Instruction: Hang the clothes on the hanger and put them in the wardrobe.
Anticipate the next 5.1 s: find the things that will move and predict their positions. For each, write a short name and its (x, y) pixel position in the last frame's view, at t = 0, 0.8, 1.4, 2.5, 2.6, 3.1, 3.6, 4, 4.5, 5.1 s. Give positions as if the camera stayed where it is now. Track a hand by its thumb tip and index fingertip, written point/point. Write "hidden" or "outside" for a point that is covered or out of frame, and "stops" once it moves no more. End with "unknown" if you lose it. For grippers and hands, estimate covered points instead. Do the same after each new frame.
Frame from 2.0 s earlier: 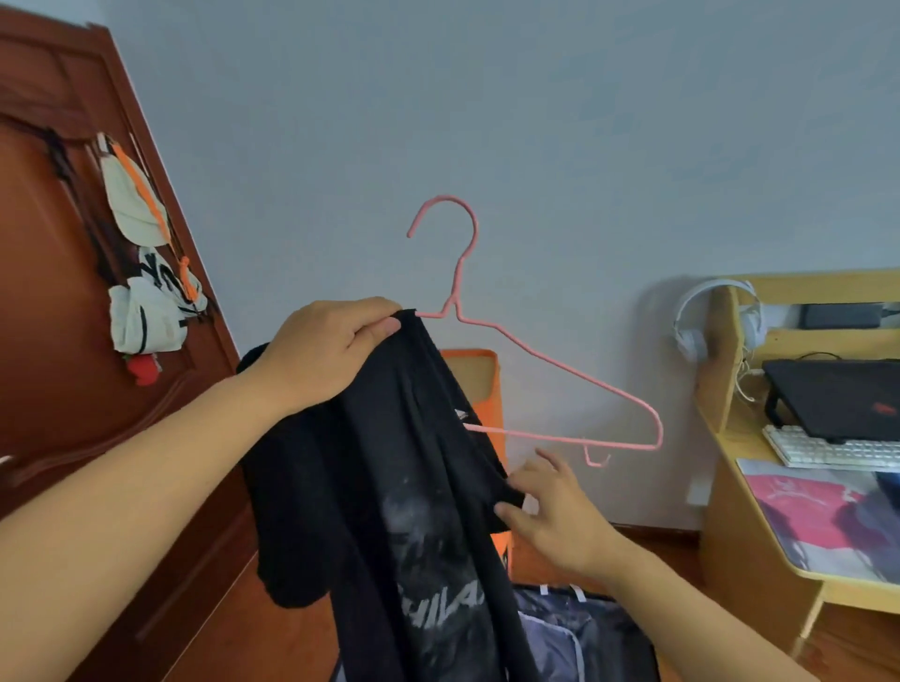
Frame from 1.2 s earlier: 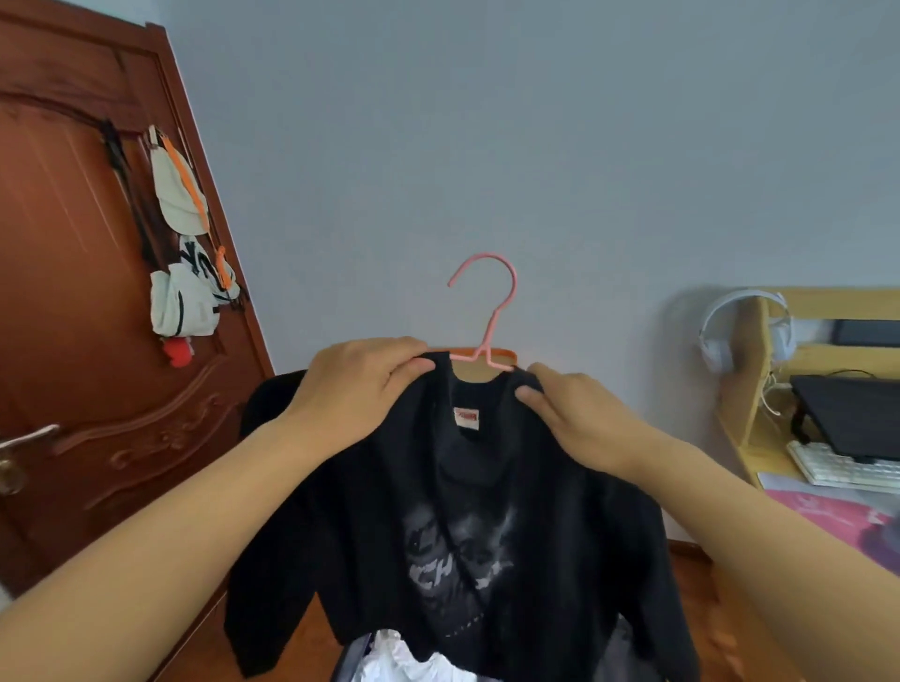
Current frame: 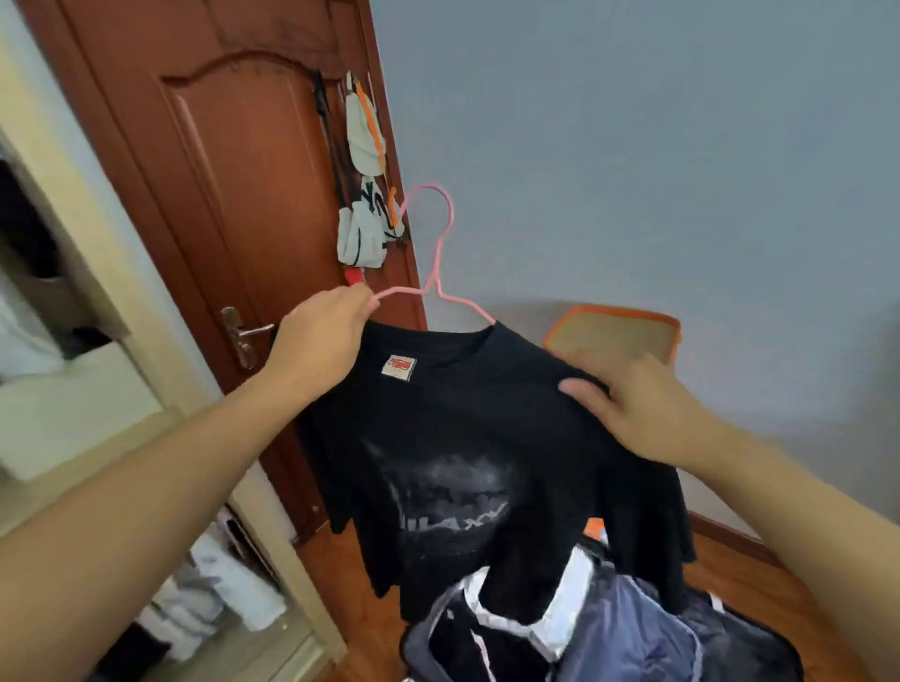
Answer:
black T-shirt with grey print: (471, 471) outside outside outside outside outside outside outside outside hidden
pink hanger: (429, 316) outside outside outside outside outside outside outside outside hidden
pink hanger: hidden hidden outside outside outside outside outside outside outside (309, 606)
left hand: (372, 298)/(361, 319) outside unknown
right hand: (566, 376)/(550, 380) outside outside outside outside outside outside outside outside (413, 659)/(440, 673)

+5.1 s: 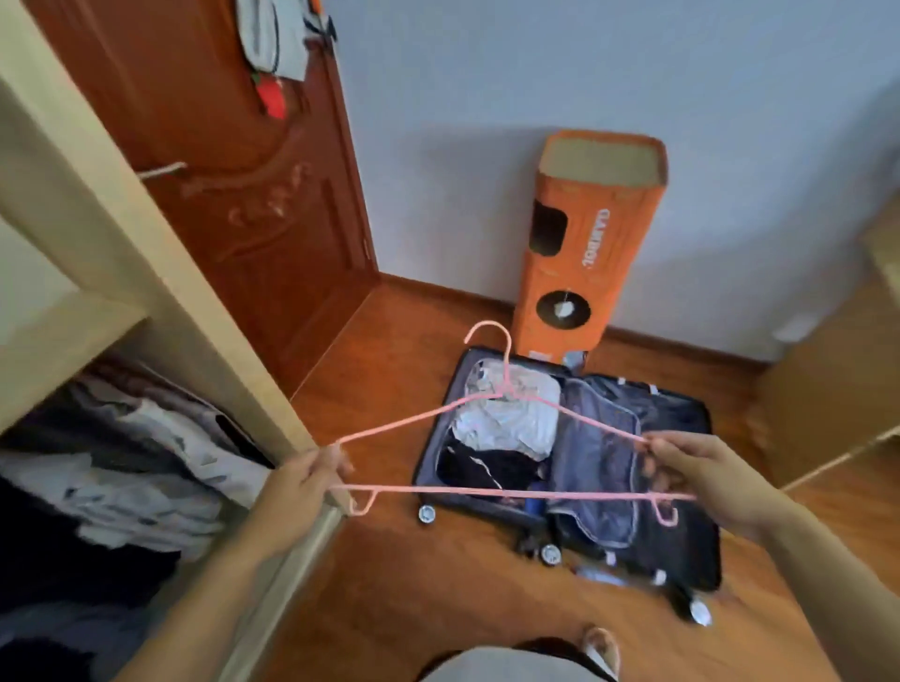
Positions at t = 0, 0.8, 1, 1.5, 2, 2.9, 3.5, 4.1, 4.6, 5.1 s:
pink hanger: (503, 443) (641, 464) (598, 470) (572, 467) (713, 400) outside outside outside outside outside
plain black T-shirt: (485, 468) (485, 468) (485, 468) (495, 446) (543, 318) (762, 240) outside outside (858, 323) (783, 307)
left hand: (334, 446)/(348, 475) (535, 463)/(538, 467) (491, 488)/(492, 476) (461, 437)/(458, 441) (542, 259)/(541, 265) (734, 68)/(736, 68) (734, 196)/(722, 194) (868, 292)/(870, 285) (731, 162)/(740, 162) (745, 119)/(745, 119)
right hand: (647, 455)/(637, 464) (657, 460)/(653, 474) (617, 472)/(612, 483) (595, 474)/(587, 483) (731, 396)/(713, 405) outside outside outside outside outside

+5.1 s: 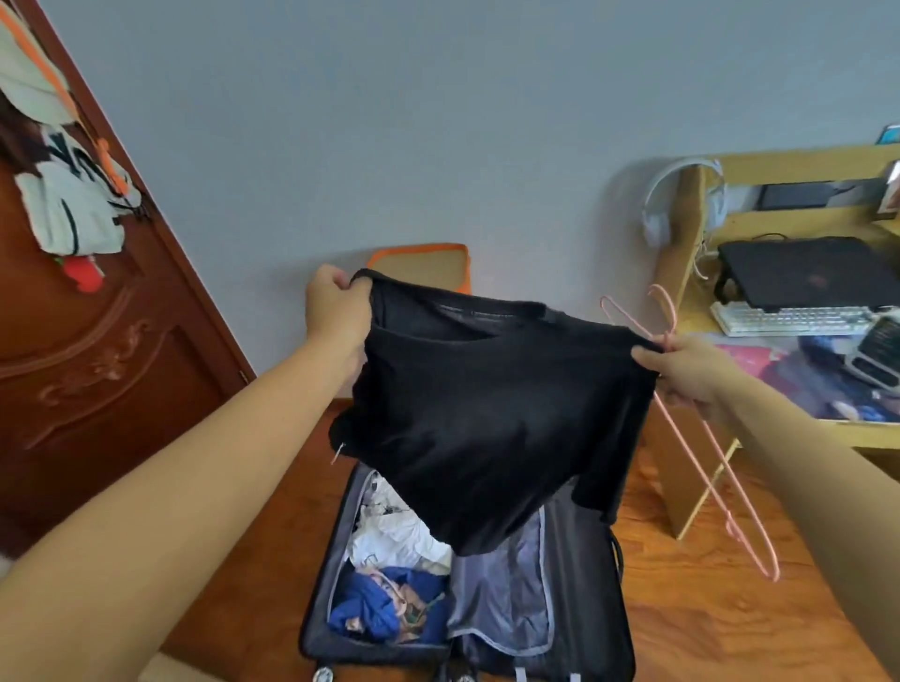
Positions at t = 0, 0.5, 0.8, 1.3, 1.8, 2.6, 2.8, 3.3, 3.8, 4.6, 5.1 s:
pink hanger: (685, 415) (618, 404) (548, 413) (489, 383) (520, 347) (377, 341) (383, 320) (464, 281) (413, 306) (253, 286) hidden
plain black T-shirt: (485, 415) (406, 490) (418, 492) (450, 459) (437, 452) (409, 463) (423, 460) (436, 441) (466, 464) (386, 449) outside
left hand: (362, 281)/(352, 284) (403, 342)/(401, 355) (415, 324)/(421, 333) (451, 297)/(458, 318) (472, 271)/(472, 279) (315, 308)/(321, 307) (311, 295)/(323, 287) (246, 316)/(243, 305) (395, 292)/(413, 273) (231, 254)/(230, 279) outside
right hand: (635, 353)/(630, 355) (605, 353)/(601, 384) (534, 363)/(540, 393) (488, 336)/(499, 363) (539, 267)/(549, 277) (573, 329)/(538, 325) (516, 332)/(537, 354) (547, 281)/(561, 309) (498, 288)/(527, 310) (375, 319)/(386, 329) outside

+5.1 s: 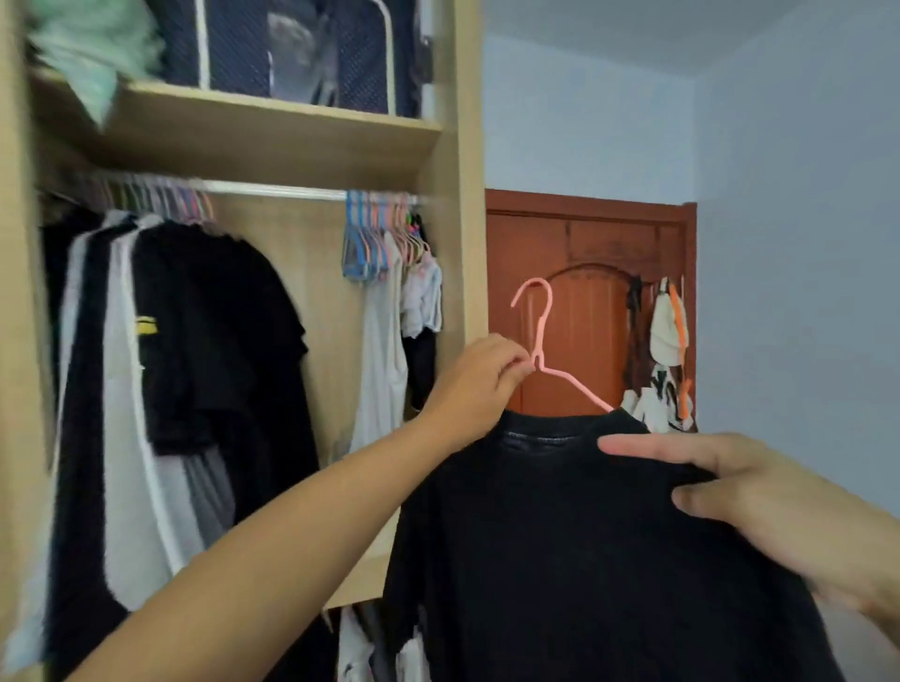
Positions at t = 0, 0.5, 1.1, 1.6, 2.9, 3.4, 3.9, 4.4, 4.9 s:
pink hanger: (539, 394) (264, 264) (213, 221) (166, 228) (174, 233) (174, 233) hidden hidden hidden
plain black T-shirt: (591, 562) (312, 385) (243, 319) (226, 331) (214, 339) (214, 339) (214, 339) hidden hidden
blue hanger: (352, 253) (352, 253) (352, 253) (352, 253) (312, 227) (303, 249) (371, 518) outside outside
left hand: (527, 362)/(529, 366) (133, 337)/(125, 307) (43, 288)/outside (40, 288)/outside (37, 292)/outside (46, 307)/outside (279, 558)/(290, 540) outside outside
right hand: (669, 502)/(600, 453) (340, 305)/(295, 285) (230, 227)/(233, 224) (175, 251)/(181, 246) (316, 240)/(316, 232) (306, 283)/(304, 272) (407, 580)/(391, 580) outside outside

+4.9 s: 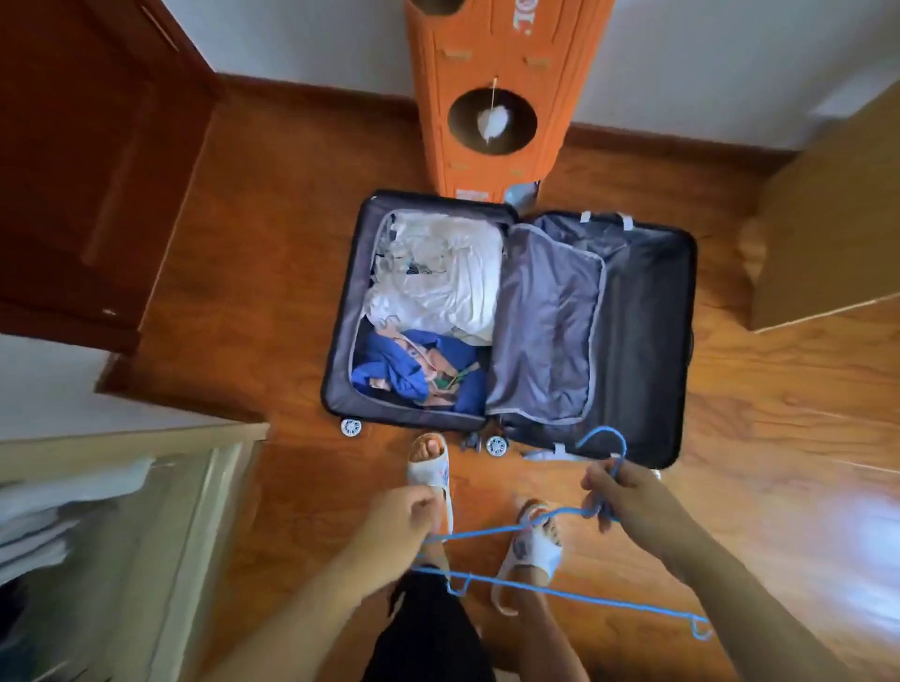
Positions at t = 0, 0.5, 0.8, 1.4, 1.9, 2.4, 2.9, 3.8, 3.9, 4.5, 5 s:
blue hanger: (570, 548) (519, 419) (515, 423) (739, 434) hidden hidden hidden hidden hidden hidden hidden
blue T-shirt with yellow lettering: (415, 370) (414, 369) (407, 362) (372, 195) hidden hidden outside (868, 641) (654, 615) outside hidden
left hand: (432, 510)/(438, 531) (400, 389)/(408, 387) (377, 354)/(386, 359) (312, 88)/(303, 40) unknown
right hand: (591, 474)/(590, 497) (535, 389)/(524, 400) (537, 394)/(522, 405) (743, 387)/(734, 386) unknown

